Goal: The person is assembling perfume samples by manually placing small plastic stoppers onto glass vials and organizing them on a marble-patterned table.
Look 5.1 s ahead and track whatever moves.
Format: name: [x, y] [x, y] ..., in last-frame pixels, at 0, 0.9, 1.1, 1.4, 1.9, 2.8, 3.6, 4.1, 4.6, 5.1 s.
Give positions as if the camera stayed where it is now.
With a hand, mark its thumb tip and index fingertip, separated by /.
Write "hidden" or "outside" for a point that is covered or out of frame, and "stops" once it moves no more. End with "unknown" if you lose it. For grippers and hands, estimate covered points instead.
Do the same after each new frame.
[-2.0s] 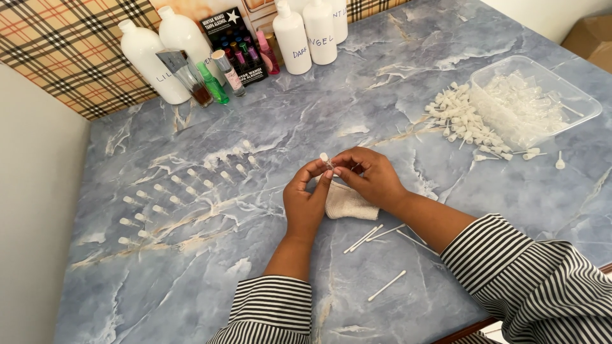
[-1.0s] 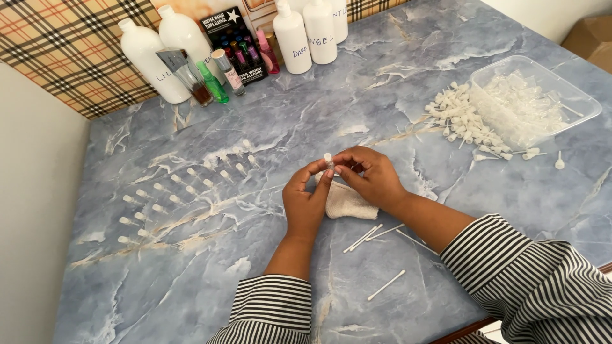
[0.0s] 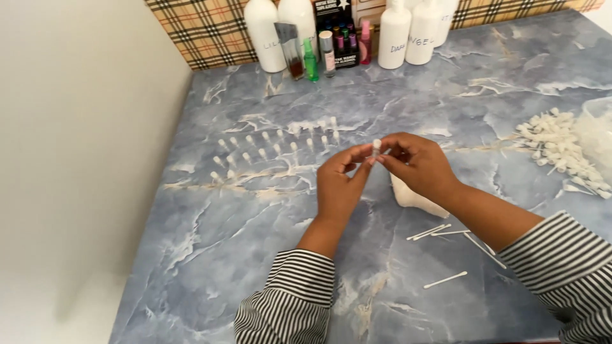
small glass vial with white stopper: [376, 149] [246, 173] stops
white cotton swab: hidden hidden hidden hidden [259, 176] [425, 159] [417, 176] [419, 171] [436, 156] [571, 117]
left hand: [376, 160]/[372, 145] [257, 196]/[244, 178] [259, 197]/[243, 179] [258, 198]/[244, 181] [257, 199]/[251, 191] [394, 170]/[397, 155] [418, 184]/[417, 172] [418, 186]/[419, 173] [419, 166]/[424, 151] [560, 126]/[569, 110]
right hand: [380, 157]/[380, 146] [254, 179]/[252, 173] [256, 183]/[253, 177] [256, 182]/[254, 175] [262, 180]/[262, 174] [425, 160]/[425, 153] [416, 179]/[418, 176] [417, 181]/[420, 178] [435, 162]/[436, 157] [577, 120]/[574, 113]

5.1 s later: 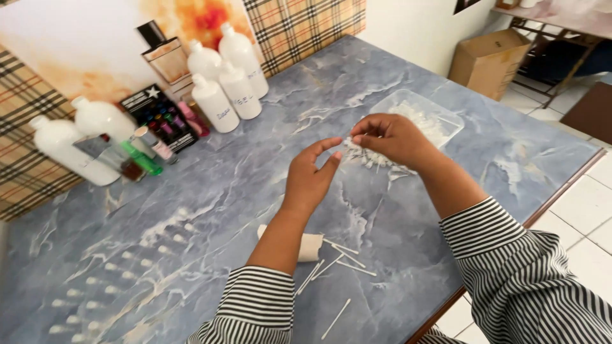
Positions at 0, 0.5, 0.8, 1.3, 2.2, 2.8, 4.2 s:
white cotton swab: [352, 139] [397, 122] [396, 122] [393, 123] [327, 170] [284, 193] [285, 196]
open clear glass vial: hidden hidden hidden hidden [315, 177] [274, 200] [271, 209]
left hand: [341, 155]/[342, 139] [390, 126]/[390, 118] [390, 126]/[387, 125] [385, 121]/[387, 110] [321, 180]/[320, 166] [280, 210]/[276, 193] [277, 212]/[265, 194]
right hand: [356, 140]/[353, 135] [403, 126]/[402, 119] [398, 133]/[395, 125] [395, 128]/[394, 119] [328, 176]/[324, 164] [281, 199]/[280, 184] [286, 198]/[282, 189]

